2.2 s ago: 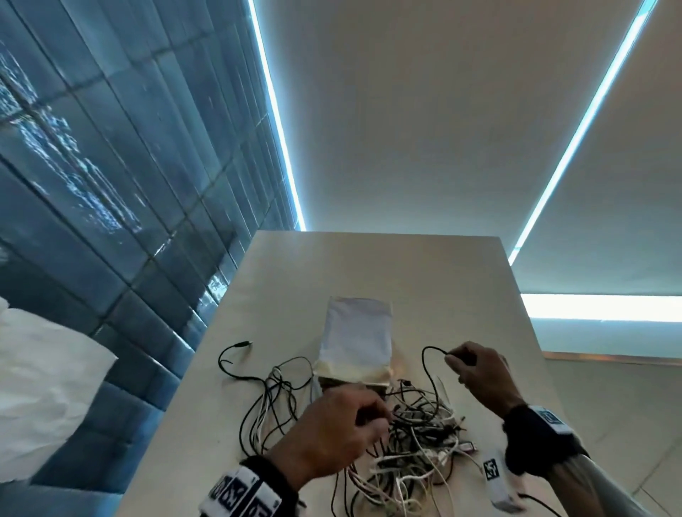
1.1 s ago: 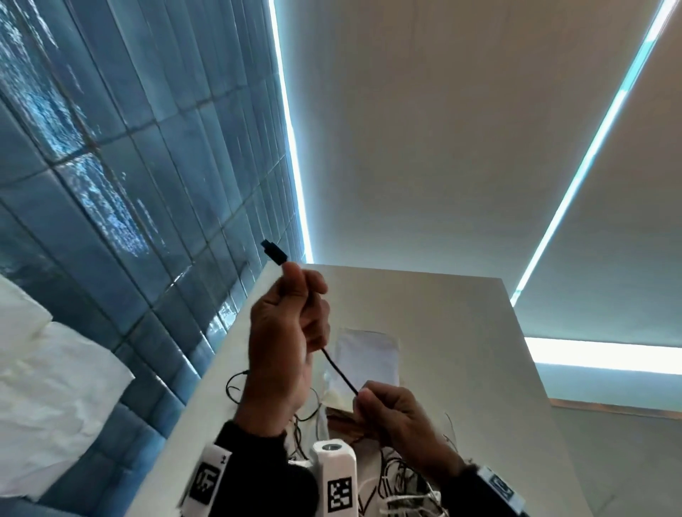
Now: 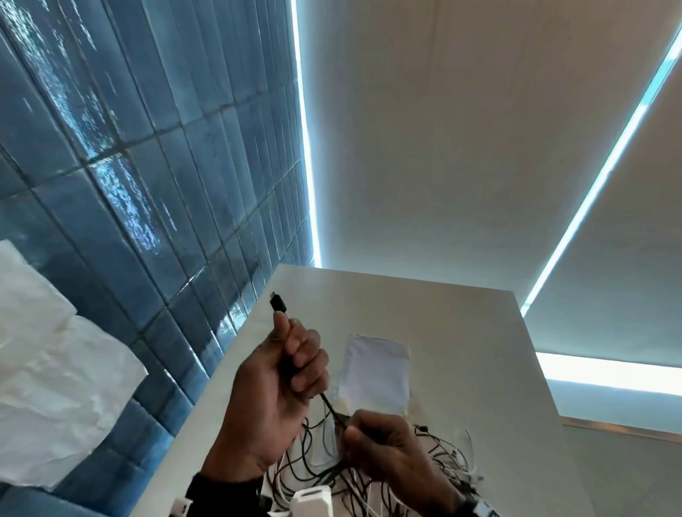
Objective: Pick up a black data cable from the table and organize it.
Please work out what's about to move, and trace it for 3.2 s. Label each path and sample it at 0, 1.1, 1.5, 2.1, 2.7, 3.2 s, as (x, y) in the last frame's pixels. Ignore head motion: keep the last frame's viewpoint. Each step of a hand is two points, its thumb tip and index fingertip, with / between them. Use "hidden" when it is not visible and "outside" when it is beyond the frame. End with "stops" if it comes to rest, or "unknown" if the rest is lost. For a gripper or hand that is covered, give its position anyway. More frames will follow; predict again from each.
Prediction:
black cable with small plug: (327, 403) (324, 365) (334, 415) (329, 387) (331, 409) (324, 423)
left hand: (283, 313)/(289, 352) (300, 349)/(305, 384) (301, 326)/(307, 368) (274, 334)/(285, 374) (288, 326)/(295, 364) (287, 330)/(280, 384)
right hand: (345, 428)/(348, 452) (345, 389)/(344, 403) (346, 430)/(346, 452) (357, 416)/(354, 432) (343, 428)/(346, 452) (358, 432)/(363, 458)

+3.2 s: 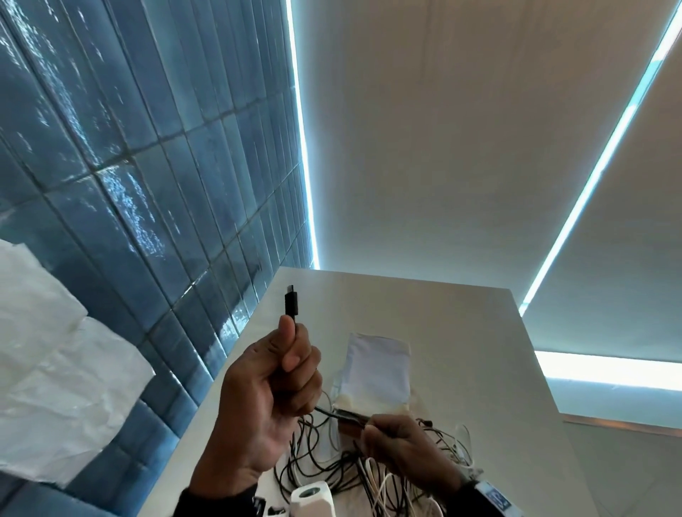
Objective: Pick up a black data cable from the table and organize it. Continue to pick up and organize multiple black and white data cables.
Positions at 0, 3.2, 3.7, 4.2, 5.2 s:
black cable with small plug: (328, 414) hidden hidden hidden (342, 341)
black cable with large plug: hidden (459, 488) (459, 488) (432, 446) (362, 339)

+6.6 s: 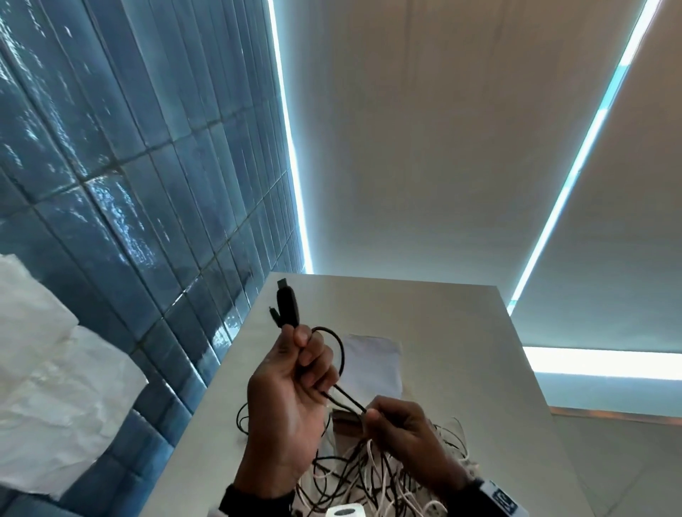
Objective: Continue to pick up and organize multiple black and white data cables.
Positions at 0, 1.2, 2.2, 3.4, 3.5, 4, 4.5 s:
black cable with small plug: (335, 403) (335, 396) (311, 457) (320, 450) (316, 447) (326, 431) (328, 418)
black cable with large plug: (341, 357) (352, 384) (346, 389) (339, 413) (336, 413) (349, 376) (351, 397)
left hand: (296, 326)/(304, 345) (321, 349)/(337, 367) (295, 361)/(306, 378) (287, 349)/(302, 376) (279, 348)/(294, 374) (319, 373)/(335, 390) (314, 352)/(325, 369)
right hand: (366, 409)/(369, 433) (372, 420)/(377, 438) (377, 395)/(379, 408) (367, 436)/(371, 459) (369, 436)/(374, 459) (368, 391)/(371, 402) (361, 421)/(355, 441)

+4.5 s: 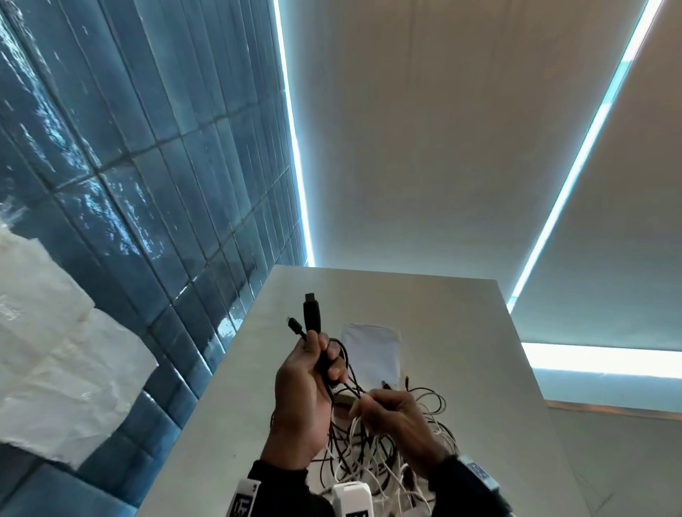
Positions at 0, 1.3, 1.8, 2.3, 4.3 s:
black cable with small plug: (328, 392) (294, 410) hidden hidden (314, 407)
black cable with large plug: (350, 375) (363, 376) hidden hidden (330, 403)
left hand: (316, 332)/(325, 347) (289, 324)/(302, 342) unknown
right hand: (360, 399)/(353, 418) (429, 390)/(437, 411) unknown

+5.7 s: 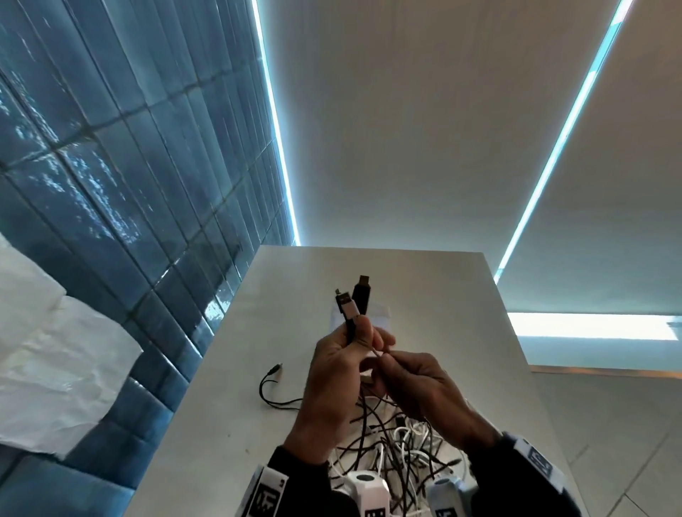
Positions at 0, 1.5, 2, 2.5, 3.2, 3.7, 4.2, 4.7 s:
black cable with small plug: (363, 410) (344, 391) (325, 392) (318, 396) (340, 394) (341, 400) (330, 400) (352, 385)
black cable with large plug: (375, 414) (349, 402) (338, 404) (333, 407) (343, 405) (345, 408) (334, 408) (355, 394)
white data cable: (373, 351) (357, 339) (351, 374) (356, 380) (360, 342) (366, 385) (363, 373) (362, 341)
left hand: (368, 313)/(383, 347) (332, 311)/(343, 335) (303, 300)/(316, 324) (300, 297)/(312, 323) (323, 308)/(341, 330) (323, 310)/(334, 330) (301, 302)/(312, 326) (338, 315)/(352, 332)
right hand: (380, 350)/(374, 387) (377, 354)/(375, 381) (364, 376)/(372, 404) (384, 396)/(389, 421) (383, 366)/(375, 380) (381, 392)/(379, 421) (394, 372)/(398, 395) (380, 359)/(377, 375)

